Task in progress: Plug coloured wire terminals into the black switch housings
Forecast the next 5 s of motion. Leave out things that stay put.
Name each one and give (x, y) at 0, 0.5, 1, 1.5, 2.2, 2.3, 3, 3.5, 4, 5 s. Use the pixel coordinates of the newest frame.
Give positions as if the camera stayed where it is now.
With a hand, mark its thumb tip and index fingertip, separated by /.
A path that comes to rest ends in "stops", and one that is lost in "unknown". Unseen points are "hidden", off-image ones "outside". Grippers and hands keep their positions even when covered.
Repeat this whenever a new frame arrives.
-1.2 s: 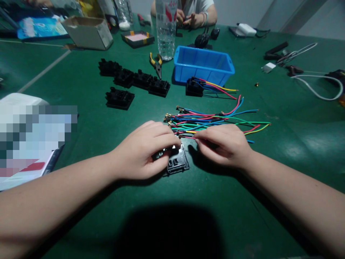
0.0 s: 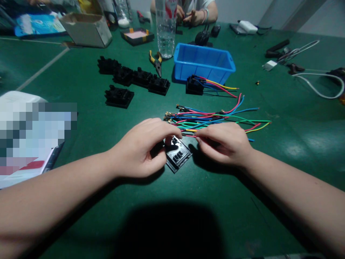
black switch housing: (177, 155) (181, 151) (181, 148) (182, 148) (180, 147) stops
red wire with terminal: (192, 136) (193, 136) (191, 137) (189, 144) (188, 147) (189, 147) (188, 148) (188, 148) (184, 148) (182, 149)
left hand: (163, 149)/(180, 141) (171, 149)/(182, 139) (173, 148)/(176, 142) (174, 147)/(177, 142) (169, 147)/(176, 145) (169, 147)/(176, 145) (165, 145)/(174, 150) stops
right hand: (199, 141)/(194, 144) (199, 140)/(194, 143) (200, 144)/(191, 143) (198, 148)/(194, 149) (195, 149)/(194, 150) (195, 149)/(194, 151) (194, 150)/(192, 150) (195, 151)/(192, 150) (195, 153)/(185, 149) (198, 157)/(184, 153)

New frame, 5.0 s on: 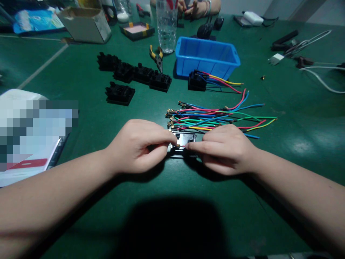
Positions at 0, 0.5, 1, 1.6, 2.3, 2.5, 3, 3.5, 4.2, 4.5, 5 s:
red wire with terminal: (185, 147) (186, 147) (185, 147) (185, 147) (186, 147) (186, 147) (186, 148) (186, 148) (196, 147) (193, 146) (192, 146)
left hand: (166, 144)/(178, 149) (166, 145)/(177, 149) (167, 143)/(176, 148) (168, 143)/(175, 148) (168, 147)/(179, 151) (168, 149)/(181, 152) (168, 149)/(183, 153) (170, 147)/(179, 150) (168, 148)/(180, 149) (176, 150)/(179, 147) (177, 150)/(175, 150)
right hand: (201, 155)/(187, 151) (201, 156)/(186, 151) (201, 155)/(186, 151) (200, 155)/(186, 151) (201, 155)/(186, 151) (203, 155)/(187, 151) (203, 155)/(187, 151) (202, 155)/(187, 151) (200, 152)/(194, 149) (198, 150)/(194, 148) (196, 148)/(199, 150)

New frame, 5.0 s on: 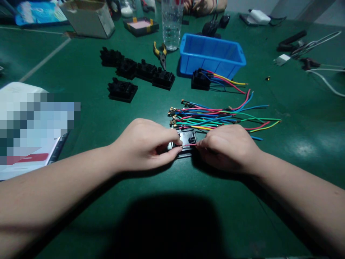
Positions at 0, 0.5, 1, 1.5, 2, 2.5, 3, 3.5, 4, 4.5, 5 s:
red wire with terminal: (194, 145) (193, 147) (192, 147) (186, 148) (185, 147) (185, 146) (185, 147) (188, 146) (193, 147) (195, 158) (195, 158)
left hand: (179, 149)/(177, 149) (178, 149)/(167, 152) (171, 146)/(179, 148) (168, 145)/(178, 151) (168, 144)/(180, 150) (169, 147)/(180, 149) (168, 148)/(181, 150) (170, 152)/(182, 148) (177, 149)/(182, 145) (177, 146)/(177, 143) (180, 144)/(178, 138)
right hand: (199, 148)/(201, 150) (199, 151)/(206, 159) (200, 152)/(201, 155) (200, 156)/(185, 149) (201, 157)/(184, 151) (200, 158)/(184, 150) (201, 158)/(184, 150) (198, 154)/(187, 146) (194, 157)/(187, 139) (197, 151)/(187, 140) (195, 152)/(187, 141)

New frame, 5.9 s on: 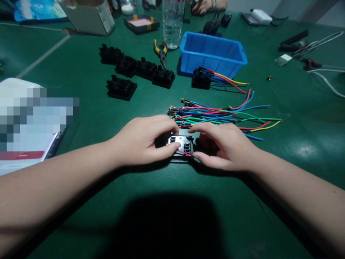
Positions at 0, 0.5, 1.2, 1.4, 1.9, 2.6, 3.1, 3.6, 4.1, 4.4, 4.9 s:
yellow-green wire with terminal: (264, 129) (264, 129) (264, 129) (264, 129) (264, 129) (204, 124) (206, 127) (204, 128) (194, 129) stops
left hand: (177, 145)/(175, 139) (181, 147)/(177, 140) (178, 140)/(175, 141) (178, 139)/(175, 140) (182, 145)/(173, 142) (176, 135)/(170, 140) (171, 129)/(171, 128) (171, 129)/(172, 129) (172, 131)/(172, 131) (171, 129)/(172, 128) (169, 121)/(169, 118)
right hand: (194, 154)/(188, 136) (193, 162)/(188, 138) (191, 161)/(192, 144) (192, 160)/(190, 143) (192, 159)/(188, 143) (203, 128)/(200, 128) (200, 131)/(198, 131) (199, 132)/(196, 131) (198, 133)/(195, 134) (198, 134)/(194, 134) (207, 131)/(195, 129)

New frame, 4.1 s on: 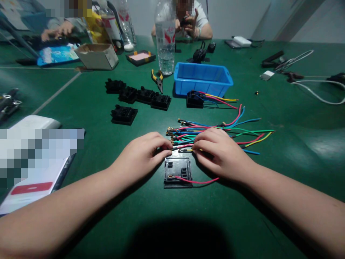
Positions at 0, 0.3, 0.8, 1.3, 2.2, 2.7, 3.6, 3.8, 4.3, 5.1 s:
left hand: (171, 152)/(172, 151) (170, 150)/(171, 149) (168, 144)/(167, 140) (169, 146)/(167, 142) (171, 146)/(174, 141) (169, 148)/(174, 145) (169, 151)/(173, 145) (167, 150)/(173, 145) (166, 150)/(176, 148) (169, 147)/(171, 143)
right hand: (196, 152)/(194, 153) (196, 153)/(193, 153) (204, 150)/(192, 149) (206, 149)/(192, 144) (204, 148)/(194, 143) (204, 148)/(194, 145) (201, 150)/(194, 149) (200, 151)/(193, 150) (200, 150)/(192, 149) (196, 154)/(193, 153)

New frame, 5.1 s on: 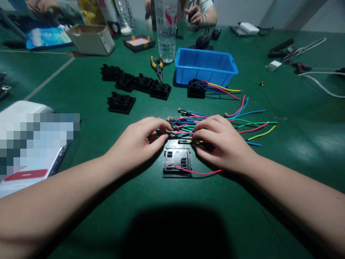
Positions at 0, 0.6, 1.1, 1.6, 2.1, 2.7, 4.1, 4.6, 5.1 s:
black switch housing: (177, 163) (177, 163) (177, 163) (177, 163) (177, 163) (177, 161) (173, 150) stops
yellow-green wire with terminal: (194, 142) (194, 143) (196, 139) (196, 138) (196, 142) (195, 143) (187, 152) stops
left hand: (168, 137)/(171, 133) (175, 145)/(178, 142) (166, 133)/(166, 136) (169, 138)/(168, 140) (173, 146)/(177, 140) (172, 149)/(173, 148) (168, 145)/(173, 141) (171, 150)/(176, 143) (170, 152)/(176, 145)
right hand: (196, 144)/(193, 143) (195, 145)/(192, 145) (198, 144)/(189, 138) (200, 145)/(189, 138) (201, 149)/(184, 145) (202, 149)/(184, 144) (203, 157)/(188, 157) (202, 157)/(187, 156) (200, 155)/(190, 155)

